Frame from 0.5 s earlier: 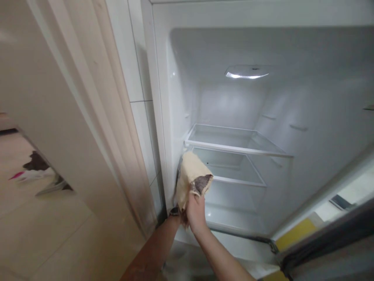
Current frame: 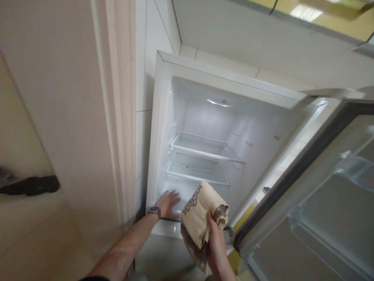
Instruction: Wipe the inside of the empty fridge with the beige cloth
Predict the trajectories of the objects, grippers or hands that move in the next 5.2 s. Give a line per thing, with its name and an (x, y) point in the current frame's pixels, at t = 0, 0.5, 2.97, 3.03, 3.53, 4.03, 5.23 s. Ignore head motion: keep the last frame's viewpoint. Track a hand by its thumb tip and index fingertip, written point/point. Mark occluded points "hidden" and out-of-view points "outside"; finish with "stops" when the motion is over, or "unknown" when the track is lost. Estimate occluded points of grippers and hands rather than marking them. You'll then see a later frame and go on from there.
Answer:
beige cloth with brown pattern: (202, 219) (195, 230) (212, 192) (209, 192) (196, 196) hidden (207, 149)
left hand: (181, 220)/(184, 203) (194, 223)/(199, 223) (213, 174)/(217, 175) (209, 174)/(214, 174) (190, 174)/(196, 175) unknown
right hand: (209, 212)/(205, 209) (207, 213)/(205, 208) (191, 222)/(188, 205) (191, 222)/(188, 206) (192, 218)/(192, 210) (191, 225)/(187, 204) (190, 225)/(187, 204)

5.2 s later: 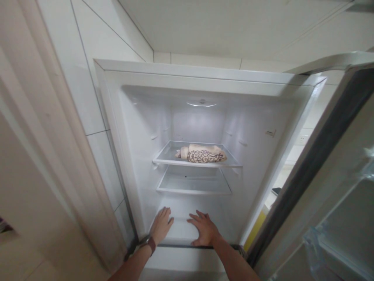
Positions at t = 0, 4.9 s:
beige cloth with brown pattern: (203, 154) (209, 142)
right hand: (193, 248)/(187, 221) (207, 145)/(208, 143)

